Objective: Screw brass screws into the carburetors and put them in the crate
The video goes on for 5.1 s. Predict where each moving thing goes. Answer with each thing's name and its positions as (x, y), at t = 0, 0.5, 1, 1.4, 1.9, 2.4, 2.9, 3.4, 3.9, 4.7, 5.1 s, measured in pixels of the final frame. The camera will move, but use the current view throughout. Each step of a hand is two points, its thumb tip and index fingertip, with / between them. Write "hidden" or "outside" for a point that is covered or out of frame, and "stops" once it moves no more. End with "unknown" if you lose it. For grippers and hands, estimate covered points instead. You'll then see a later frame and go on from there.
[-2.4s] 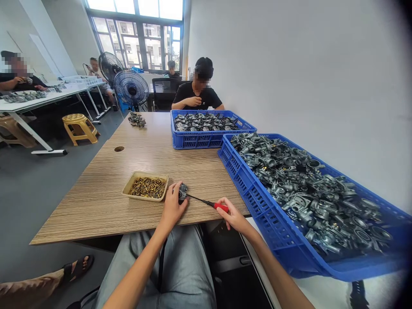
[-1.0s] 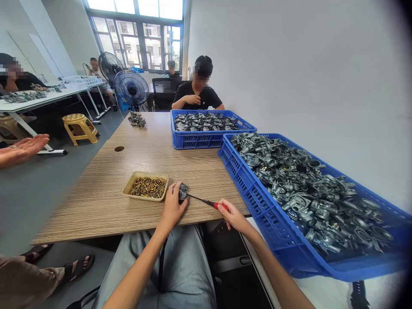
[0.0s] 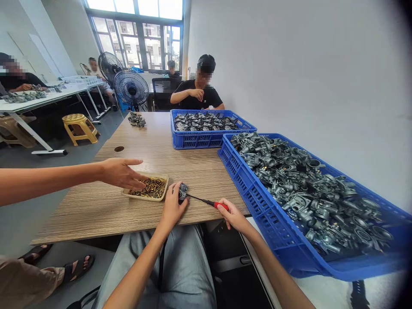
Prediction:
red-handled screwdriver: (213, 204) (213, 203) (213, 203) (213, 203) (213, 203) (214, 203) (220, 199) (207, 208) (199, 206) (195, 200) (224, 187)
gray metal carburetor: (183, 191) (183, 191) (183, 191) (183, 192) (182, 191) (183, 192) (183, 193) (187, 197) (188, 196) (193, 184) (224, 166)
right hand: (217, 205)/(219, 210) (218, 204)/(220, 210) (217, 204)/(220, 210) (217, 202)/(220, 210) (217, 202)/(219, 210) (218, 201)/(221, 208) (227, 199)/(232, 208) (209, 213)/(214, 217) (196, 207)/(201, 217) (196, 196)/(193, 202) (225, 188)/(221, 190)

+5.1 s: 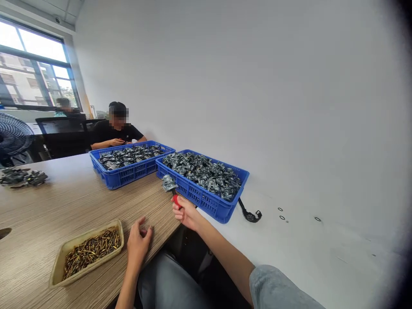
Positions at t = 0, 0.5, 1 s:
red-handled screwdriver: (175, 197) (258, 188) hidden
gray metal carburetor: (169, 183) (260, 177) hidden
right hand: (176, 197)/(174, 201) (258, 183)/(256, 188) unknown

